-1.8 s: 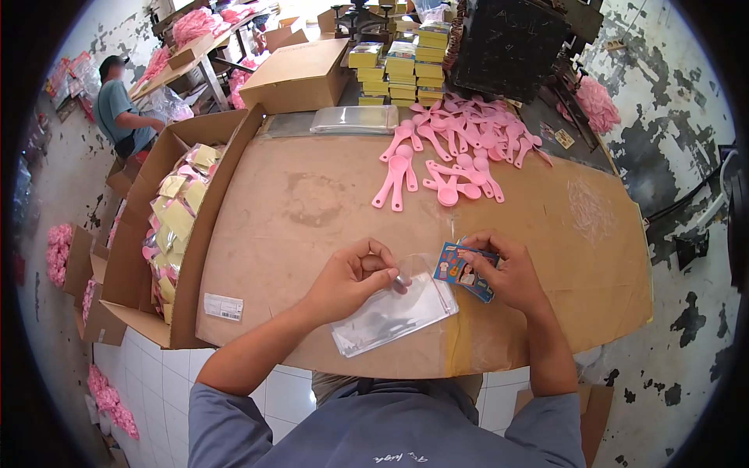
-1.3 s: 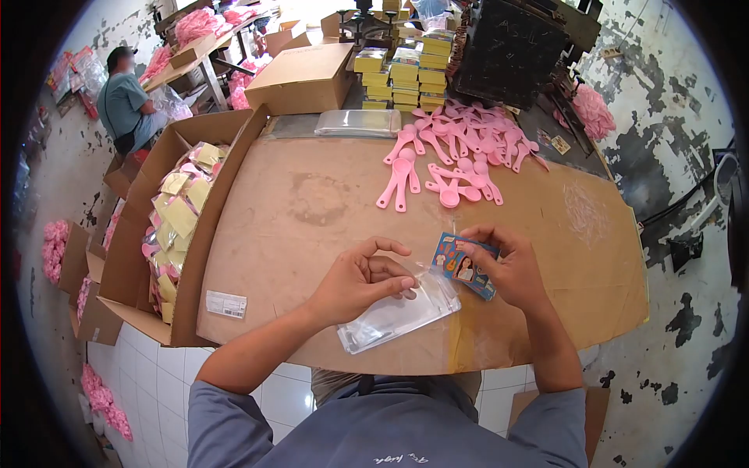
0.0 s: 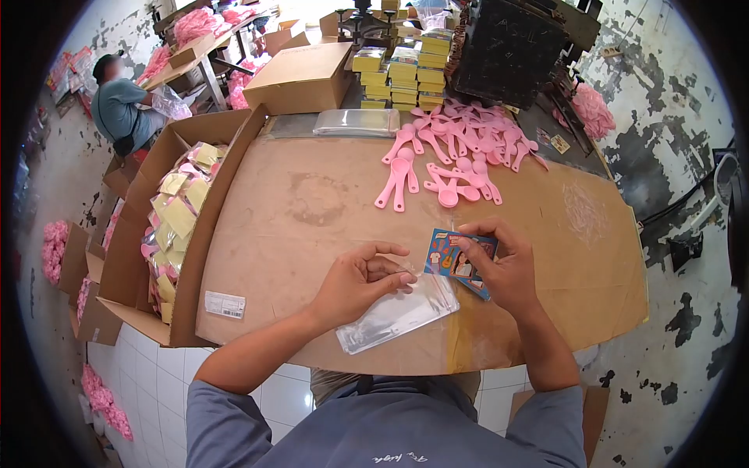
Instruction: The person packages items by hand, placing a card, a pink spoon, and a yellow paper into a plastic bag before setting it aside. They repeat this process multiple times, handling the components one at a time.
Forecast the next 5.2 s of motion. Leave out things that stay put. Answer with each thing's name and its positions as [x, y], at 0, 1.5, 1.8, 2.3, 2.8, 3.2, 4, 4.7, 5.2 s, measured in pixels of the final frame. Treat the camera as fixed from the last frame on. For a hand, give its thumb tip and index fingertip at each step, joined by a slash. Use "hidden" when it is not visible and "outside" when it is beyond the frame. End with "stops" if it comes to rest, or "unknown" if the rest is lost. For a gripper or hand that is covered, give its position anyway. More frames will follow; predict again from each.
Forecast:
clear plastic bag: [393, 296] [393, 278] [397, 280] [398, 291] [396, 297] [378, 314] [478, 266] [437, 292] [419, 306]
blue picture card with yellow back: [455, 255] [389, 279] [394, 281] [399, 289] [399, 290] [381, 303] [476, 274] [442, 299] [421, 314]
pink plastic spoon: [399, 185] [412, 206] [411, 223] [437, 234] [398, 296] [381, 318] [477, 269] hidden hidden
pink plastic spoon: [390, 184] [399, 197] [410, 191] stops
left hand: [405, 275]/[406, 253] [397, 266]/[399, 240] [399, 265]/[401, 237] [404, 275]/[411, 252] [403, 269]/[411, 260] [398, 263]/[405, 251] [400, 279]/[408, 245] [429, 271]/[439, 264] [416, 268]/[426, 249]
right hand: [460, 247]/[460, 239] [412, 212]/[400, 203] [416, 229]/[401, 214] [439, 227]/[447, 187] [434, 251]/[425, 234] [424, 276]/[409, 268] [488, 262]/[484, 246] [468, 250]/[459, 239] [443, 257]/[443, 237]

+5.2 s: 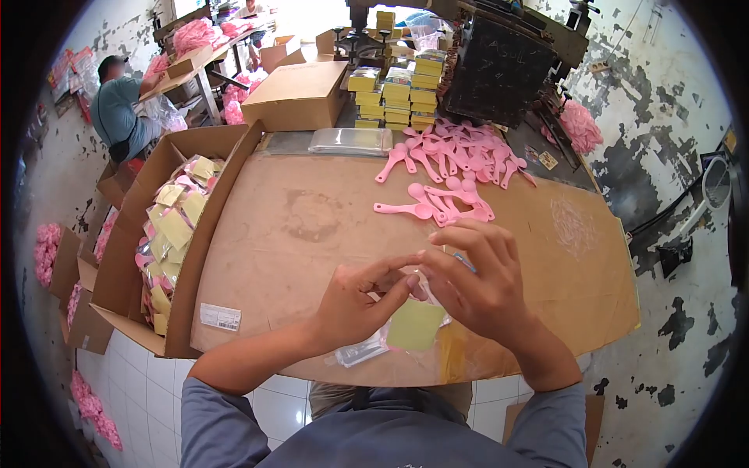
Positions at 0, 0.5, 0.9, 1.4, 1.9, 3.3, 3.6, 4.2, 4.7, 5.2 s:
clear plastic bag: [414, 316] [412, 300] [407, 283] [412, 285] [420, 287] [323, 164] hidden hidden hidden hidden
blue picture card with yellow back: [415, 324] [410, 309] [405, 294] [414, 285] [420, 287] [320, 160] hidden hidden hidden hidden
pink plastic spoon: hidden hidden [395, 319] [404, 310] [413, 312] [338, 180] hidden hidden hidden hidden
clear plastic bag: [380, 337] [380, 337] [380, 337] [380, 337] [380, 337] [380, 337] [380, 337] [395, 308] [401, 306] [398, 298]
blue picture card with yellow back: [464, 285] [464, 285] [464, 285] [464, 285] [464, 285] [464, 285] [464, 283] [466, 277] [434, 297] [406, 291]
left hand: [410, 281]/[420, 263] [404, 272]/[410, 252] [392, 254]/[399, 241] [399, 259]/[406, 244] [399, 266]/[408, 259] [310, 191]/[322, 180] [365, 233]/[367, 223] [404, 285]/[403, 269] [414, 295]/[410, 248] [407, 291]/[411, 250]
right hand: [436, 270]/[436, 251] [537, 228]/[533, 230] [547, 236]/[548, 209] [424, 273]/[417, 257] [437, 265]/[430, 260] [471, 260]/[466, 240] [473, 278]/[475, 257] [470, 265]/[468, 253] [440, 289]/[434, 273] [432, 283]/[432, 267]

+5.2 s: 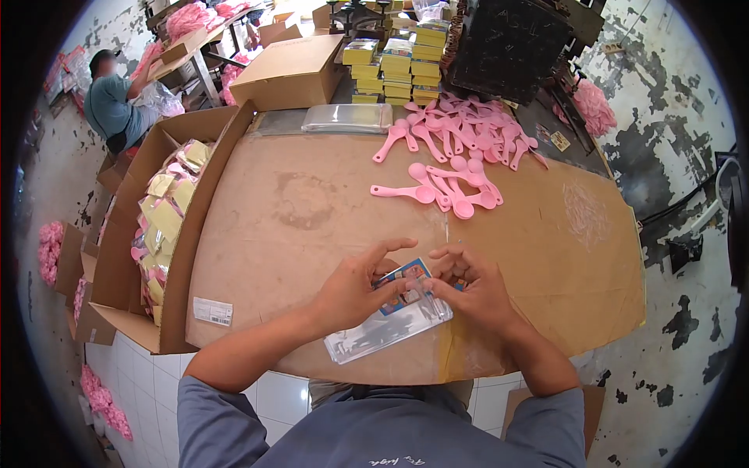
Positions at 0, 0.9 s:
clear plastic bag: [392, 298] [374, 291]
blue picture card with yellow back: [404, 285] [383, 284]
pink plastic spoon: [403, 192] [434, 222]
left hand: [403, 287]/[409, 241] [401, 273]/[396, 227]
right hand: [431, 280]/[432, 261] [432, 220]/[430, 177]

